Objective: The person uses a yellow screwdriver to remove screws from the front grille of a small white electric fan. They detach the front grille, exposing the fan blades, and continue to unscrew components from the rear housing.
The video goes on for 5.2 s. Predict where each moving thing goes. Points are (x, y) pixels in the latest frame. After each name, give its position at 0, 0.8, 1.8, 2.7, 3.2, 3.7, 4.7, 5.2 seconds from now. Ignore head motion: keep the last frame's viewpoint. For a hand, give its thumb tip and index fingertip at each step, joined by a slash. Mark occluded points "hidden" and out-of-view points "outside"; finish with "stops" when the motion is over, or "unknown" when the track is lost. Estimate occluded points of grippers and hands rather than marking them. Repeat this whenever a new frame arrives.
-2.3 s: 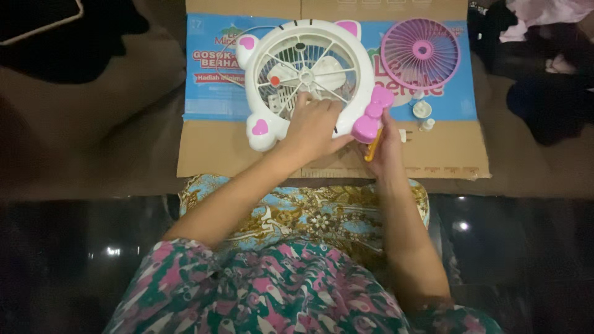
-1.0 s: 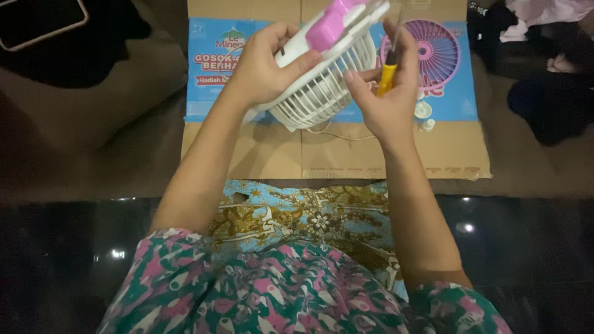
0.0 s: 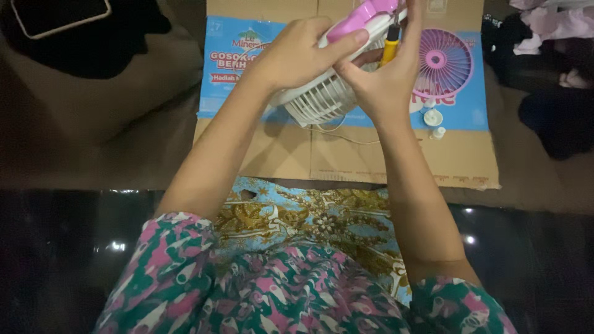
yellow screwdriver: (393, 37) (398, 37) (399, 36) (409, 33) (377, 55) (376, 54) (393, 51) (390, 46)
white cat-shaped front grille frame: (332, 42) (335, 39) (335, 36) (329, 42) (320, 24) (320, 24) (334, 22) (333, 22)
white fan rear housing with blades: (329, 85) (327, 82) (329, 82) (334, 77) (334, 72) (332, 73) (341, 74) (340, 74)
left hand: (357, 41)/(332, 40) (355, 33)/(342, 36) (351, 34)/(345, 19) (348, 47)/(350, 5) (350, 15)/(341, 1) (351, 19)/(346, 7) (365, 19)/(357, 10) (363, 19)/(353, 14)
right hand: (333, 53)/outside (341, 52)/outside (346, 52)/outside (360, 43)/outside (374, 68)/(364, 61) (371, 61)/(359, 54) (389, 54)/(390, 63) (384, 50)/(379, 61)

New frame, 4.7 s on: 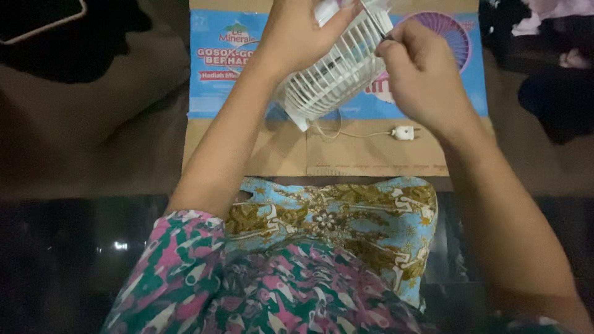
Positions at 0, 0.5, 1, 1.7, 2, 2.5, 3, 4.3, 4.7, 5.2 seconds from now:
yellow screwdriver: (386, 40) (383, 35) (386, 47) (380, 56) (380, 57) (382, 53) (385, 44) (378, 41) (399, 39) (388, 36)
white cat-shaped front grille frame: (324, 13) (323, 13) (325, 11) (321, 13) (320, 14) (320, 15) (320, 14) (321, 14) (335, 14) (336, 15)
pink plastic bow: hidden hidden hidden (325, 11) (325, 4) (332, 2) hidden outside outside outside
left hand: (356, 8)/outside (354, 8)/(343, 3) (354, 10)/outside (355, 13)/(344, 2) (353, 13)/(342, 2) (351, 13)/outside (352, 9)/outside (352, 9)/outside (366, 10)/outside (369, 11)/outside
right hand: (382, 43)/(384, 53) (377, 39)/(372, 52) (375, 61)/(375, 35) (384, 63)/(376, 68) (383, 65)/(376, 68) (390, 58)/(375, 83) (383, 56)/(399, 53) (380, 39)/(373, 60) (387, 39)/(394, 41) (387, 35)/(383, 48)

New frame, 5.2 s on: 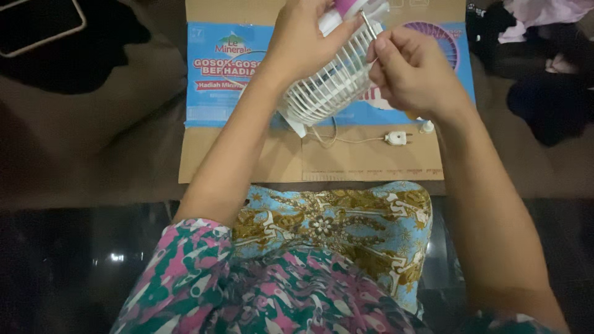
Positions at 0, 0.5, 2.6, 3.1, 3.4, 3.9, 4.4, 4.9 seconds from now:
yellow screwdriver: (379, 44) (387, 44) (384, 118) (354, 123) (353, 131) (365, 132) (376, 131) (407, 132)
white cat-shaped front grille frame: (329, 23) (338, 28) (280, 37) (268, 57) (271, 56) (271, 47) (214, 29) (216, 29)
white fan rear housing with blades: (330, 76) (335, 77) (295, 76) (303, 86) (291, 69) (297, 67) (309, 75) (340, 74)
pink plastic bow: (345, 6) (358, 5) (314, 29) (325, 39) (335, 72) (329, 46) (214, 42) (133, 39)
left hand: (360, 20)/outside (363, 28)/(351, 3) (317, 33)/(313, 17) (319, 78)/(311, 26) (335, 101)/(339, 54) (339, 83)/(336, 29) (242, 15)/(233, 18) (156, 28)/(167, 34)
right hand: (378, 42)/(374, 55) (370, 38)/(394, 28) (386, 83)/(369, 95) (353, 88)/(350, 79) (353, 100)/(348, 91) (365, 108)/(358, 104) (375, 110)/(370, 105) (408, 107)/(400, 99)

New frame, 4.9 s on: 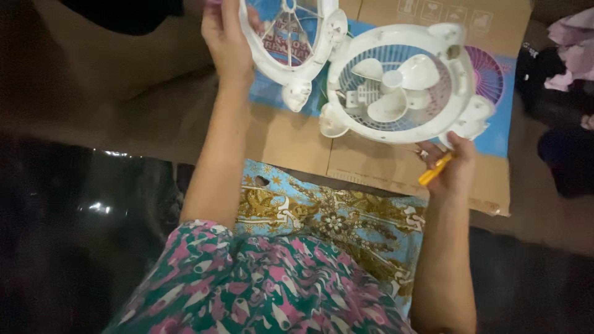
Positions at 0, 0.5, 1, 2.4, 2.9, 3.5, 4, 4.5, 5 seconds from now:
yellow screwdriver: (446, 159) (537, 134) (540, 120) (528, 135) (540, 135) (542, 108) (475, 94) (468, 108) (474, 120)
white cat-shaped front grille frame: (289, 9) (283, 33) (296, 53) (300, 60) (300, 60) (300, 60) (300, 60) (297, 66) (319, 49)
white fan rear housing with blades: (394, 83) (443, 65) (442, 68) (432, 81) (430, 85) (399, 91) (389, 88) (400, 92) (397, 88)
pink plastic bow: (213, 3) (208, 31) (227, 51) (236, 77) stops
left hand: outside/(239, 3) (225, 39)/(230, 33) (258, 67)/(262, 65) (397, 170)/(396, 121) (383, 114)/(374, 84) (330, 66)/(326, 78) (330, 80)/(327, 92) (257, 91)/(222, 87) (268, 64)/(262, 52)
right hand: (456, 135)/(448, 123) (545, 103)/(547, 96) (543, 77)/(535, 52) (525, 105)/(516, 98) (542, 105)/(533, 92) (529, 70)/(522, 57) (475, 49)/(470, 48) (475, 74)/(472, 63) (454, 110)/(464, 104)

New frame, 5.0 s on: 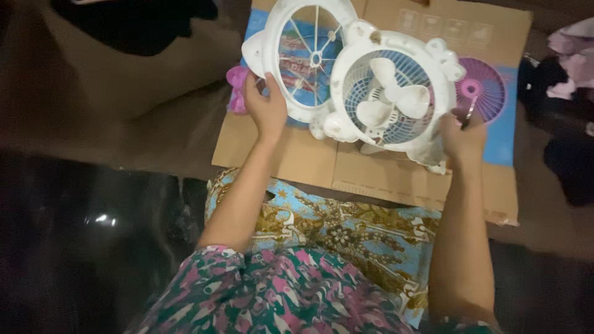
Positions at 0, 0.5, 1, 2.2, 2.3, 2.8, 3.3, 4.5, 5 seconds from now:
yellow screwdriver: (466, 124) (454, 126) (449, 130) (430, 118) (427, 121) (474, 136) (457, 110) (444, 79) (447, 76)
white cat-shaped front grille frame: (316, 59) (316, 6) (321, 10) outside stops
white fan rear housing with blades: (392, 96) (389, 92) (385, 92) (370, 82) (365, 81) (387, 84) (387, 84) (394, 62) (389, 58)
left hand: (269, 75)/(263, 65) outside outside (280, 94)/(266, 58) (289, 95)/(269, 57) (308, 46)/(303, 31) (285, 34)/(320, 23) (344, 60)/(342, 43) (341, 60)/(339, 44)
right hand: (447, 115)/(456, 110) (438, 123)/(449, 110) (431, 124)/(442, 112) (413, 111)/(428, 94) (415, 111)/(427, 99) (484, 108)/(477, 109) (481, 79)/(458, 77) (427, 67)/(435, 59) (429, 60)/(435, 70)

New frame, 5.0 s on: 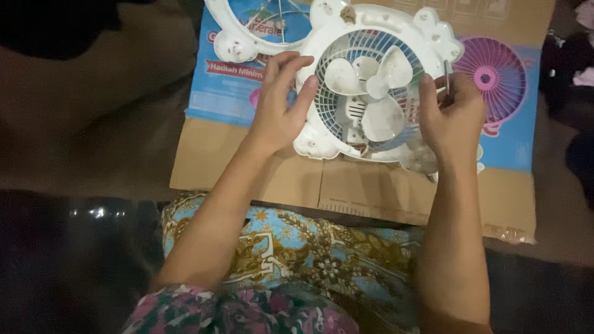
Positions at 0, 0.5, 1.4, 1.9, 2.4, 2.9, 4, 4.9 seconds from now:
yellow screwdriver: (448, 99) (417, 118) (407, 103) (402, 93) (428, 105) (415, 114) (383, 136) (415, 123)
left hand: (313, 83)/(310, 62) (313, 83)/(312, 61) (365, 123)/(368, 89) (356, 106)/(354, 86) (369, 148)/(364, 133) (365, 145)/(354, 129) (359, 148)/(352, 130) (358, 154)/(353, 136)
right hand: (426, 79)/(433, 90) (407, 101)/(393, 104) (372, 127)/(377, 113) (451, 91)/(440, 86) (443, 95)/(452, 99) (431, 103)/(437, 107) (387, 143)/(390, 128) (419, 112)/(415, 109)

